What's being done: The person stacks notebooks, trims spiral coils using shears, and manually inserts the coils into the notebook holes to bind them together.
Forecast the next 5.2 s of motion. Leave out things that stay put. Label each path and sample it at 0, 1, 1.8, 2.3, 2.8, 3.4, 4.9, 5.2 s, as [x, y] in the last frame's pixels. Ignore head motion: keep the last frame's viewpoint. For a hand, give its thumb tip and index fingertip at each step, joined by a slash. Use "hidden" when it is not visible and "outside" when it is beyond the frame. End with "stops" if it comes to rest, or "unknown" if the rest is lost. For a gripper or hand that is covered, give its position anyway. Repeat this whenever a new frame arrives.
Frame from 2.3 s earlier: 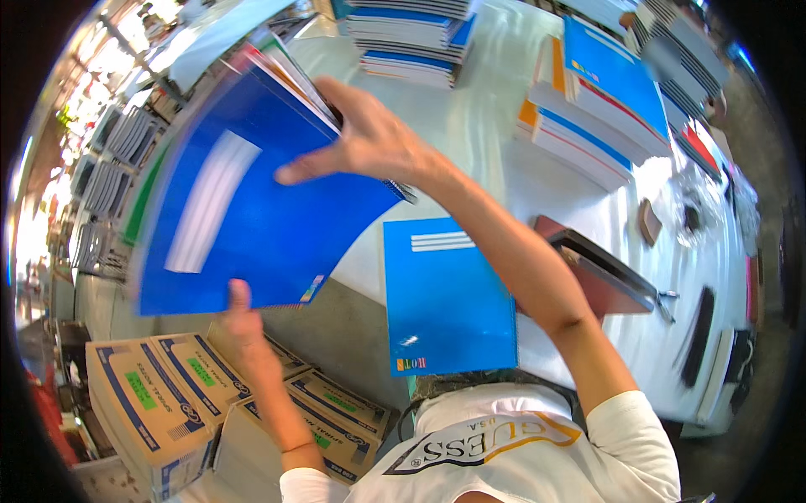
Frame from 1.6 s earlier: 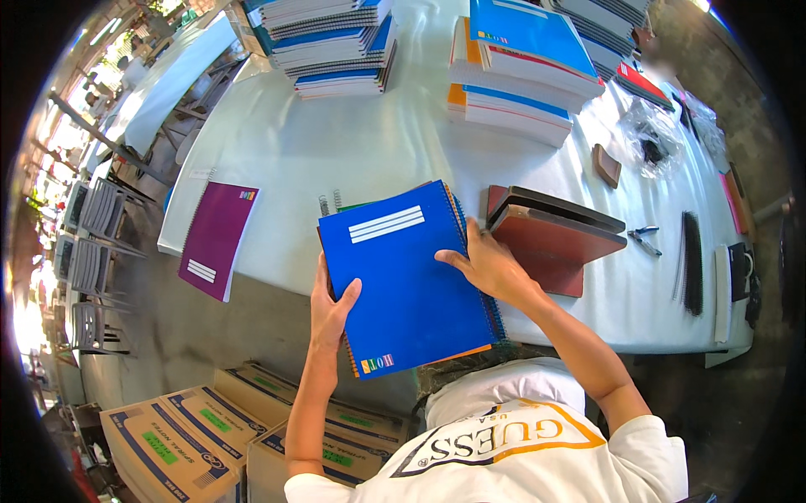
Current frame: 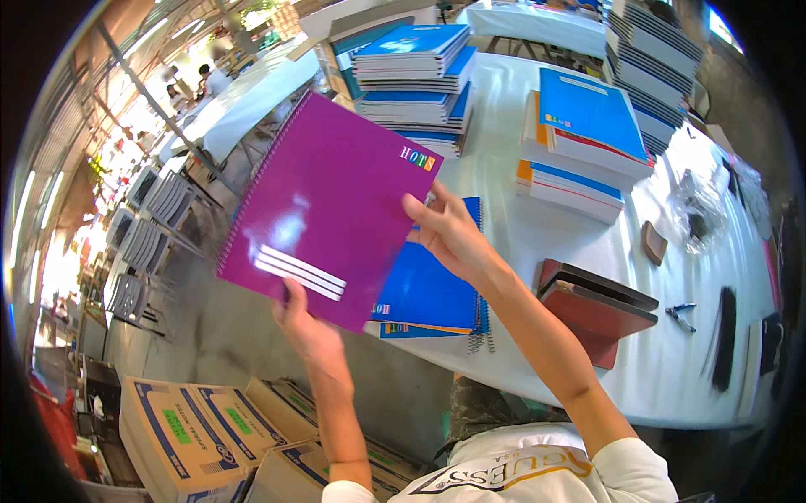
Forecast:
stack of spiral notebooks: [431, 279] [431, 279] [407, 300] [401, 329] [339, 330] [381, 258] [413, 300] [406, 298]
purple spiral notebook: [327, 211] [429, 266] [398, 292] [405, 331] [357, 355] [503, 278] [472, 336] [467, 335]
reddish-brown binding stand: [594, 309] [594, 309] [594, 309] [594, 309] [594, 309] [594, 309] [605, 316] [610, 288]
left hand: [288, 275]/[282, 258] [381, 253]/[387, 246] [380, 229]/[391, 236] [354, 315]/[356, 304] [300, 395]/[301, 368] [312, 278]/[294, 266] [510, 294]/[494, 280] [498, 304]/[483, 298]
right hand: [405, 202]/[402, 181] [481, 230]/[488, 224] [482, 269]/[501, 252] [426, 287]/[455, 269] [378, 346]/[365, 285] [352, 320]/[316, 299] [546, 354]/[542, 340] [502, 352]/[496, 338]

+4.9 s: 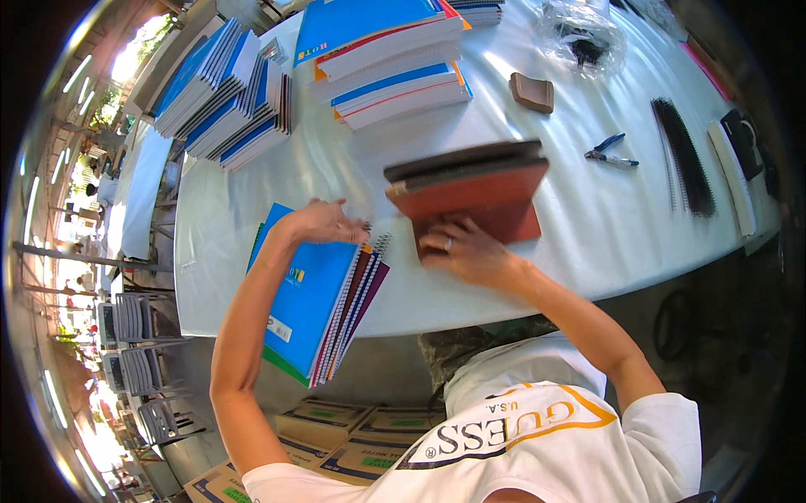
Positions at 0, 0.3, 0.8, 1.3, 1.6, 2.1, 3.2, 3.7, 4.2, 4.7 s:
reddish-brown binding stand: [469, 195] [461, 163] stops
blue-handled cutting shears: [609, 151] [609, 151] [609, 151] [597, 174] [564, 184] [390, 294] [386, 292] [380, 283] [388, 295] [394, 296]
left hand: [366, 239]/[357, 233] [363, 255]/[355, 257] [363, 271]/[363, 246] [358, 275]/[358, 239] [367, 257]/[383, 216] [367, 250]/[386, 215] [372, 252]/[393, 214] [375, 253]/[397, 212] stops
right hand: [445, 266]/[431, 256] [400, 292]/[386, 284] [611, 161]/[607, 137] [605, 187]/[604, 162] [560, 201]/[553, 180] [392, 256]/[374, 307] [389, 259]/[372, 310] [384, 258]/[379, 305] [389, 258]/[377, 306] [393, 259]/[382, 307]

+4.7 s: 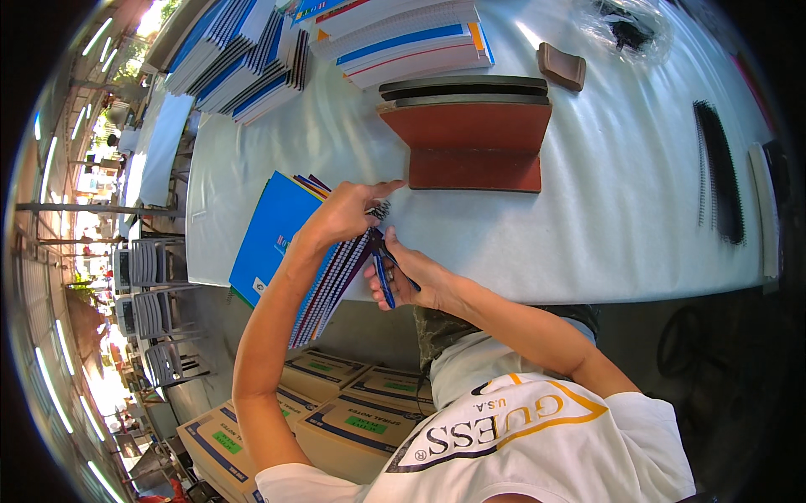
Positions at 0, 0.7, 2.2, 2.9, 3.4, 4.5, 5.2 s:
stack of spiral notebooks: [296, 255] [296, 253] [292, 238] [288, 257] [273, 271] [279, 264] [282, 260]
blue-handled cutting shears: [383, 265] [389, 260] [637, 173] [541, 232] [322, 201] [339, 216] [359, 212]
left hand: [373, 222]/[401, 180] [375, 219]/[405, 173] [638, 26]/outside [339, 295]/[357, 271] [329, 249]/[318, 232] [343, 248]/[323, 230] [349, 249]/[319, 226]
right hand: [389, 226]/[372, 274] [393, 219]/[376, 268] [628, 172]/[637, 175] [558, 250]/[542, 223] [353, 196]/[333, 222] [358, 209]/[334, 207] [381, 195]/[366, 192]

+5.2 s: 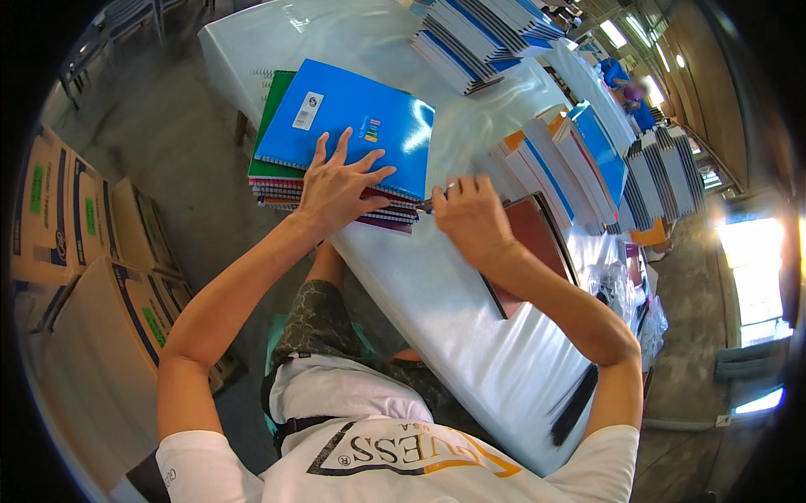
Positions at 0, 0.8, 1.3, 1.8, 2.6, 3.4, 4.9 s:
stack of spiral notebooks: [343, 141] [344, 139] [343, 139] [342, 140] [342, 140] [343, 143] [377, 152]
purple spiral notebook: [390, 225] [395, 226] [395, 227] [394, 227] [394, 228] [371, 230] hidden
blue-handled cutting shears: [432, 204] [440, 201] [438, 202] [438, 205] [436, 207] [386, 77] [514, 177]
left hand: [382, 206]/[393, 168] [375, 214]/[395, 168] [374, 215]/[394, 168] [372, 219]/[397, 167] [369, 218]/[394, 167] [320, 253]/[285, 243] [338, 98]/[332, 90]
right hand: [458, 217]/[456, 204] [447, 213]/[434, 202] [445, 212]/[430, 200] [445, 216]/[431, 207] [444, 211]/[431, 204] [364, 84]/[378, 81] [433, 167]/[429, 170]

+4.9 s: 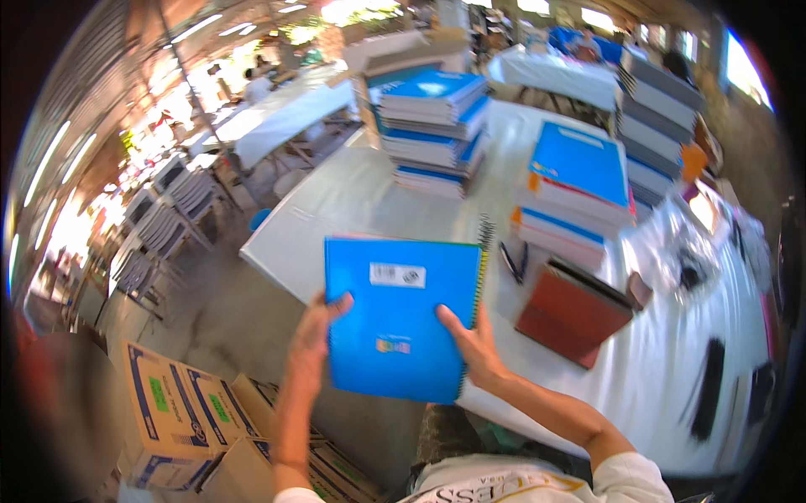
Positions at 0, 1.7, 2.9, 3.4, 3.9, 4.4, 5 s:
stack of spiral notebooks: [401, 317] [397, 347] stops
blue-handled cutting shears: [515, 263] [521, 356] [477, 362] [471, 371] [475, 364] [472, 371] [471, 373]
left hand: [349, 299]/[349, 280] [454, 347]/[470, 310] [451, 337]/[480, 311] [452, 338]/[482, 310] [450, 337]/[478, 312] [450, 335]/[476, 312] [452, 335]/[484, 308]
right hand: [440, 310]/[452, 298] [509, 370]/[521, 354] [464, 345]/[442, 379] stops

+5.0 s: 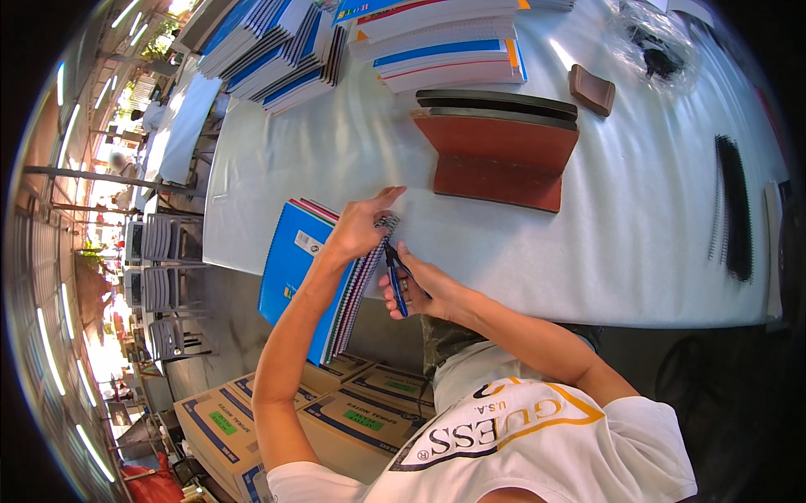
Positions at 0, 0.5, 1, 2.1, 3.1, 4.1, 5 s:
stack of spiral notebooks: [315, 279] [316, 279] [317, 279] [324, 250] [290, 271] [285, 280] [285, 278]
blue-handled cutting shears: [395, 275] [392, 262] [396, 272] [624, 202] [392, 216] [364, 224] [362, 218]
left hand: [383, 230]/[402, 185] [385, 233]/[404, 185] [386, 234]/[410, 186] [660, 47]/outside [342, 308]/[353, 291] [351, 257]/[342, 239] [362, 259]/[340, 235]
right hand: [399, 242]/[384, 283] [396, 239]/[390, 277] [399, 238]/[383, 278] [615, 206]/[636, 197] [421, 227]/[384, 215] [381, 206]/[366, 201] [376, 202]/[360, 204]

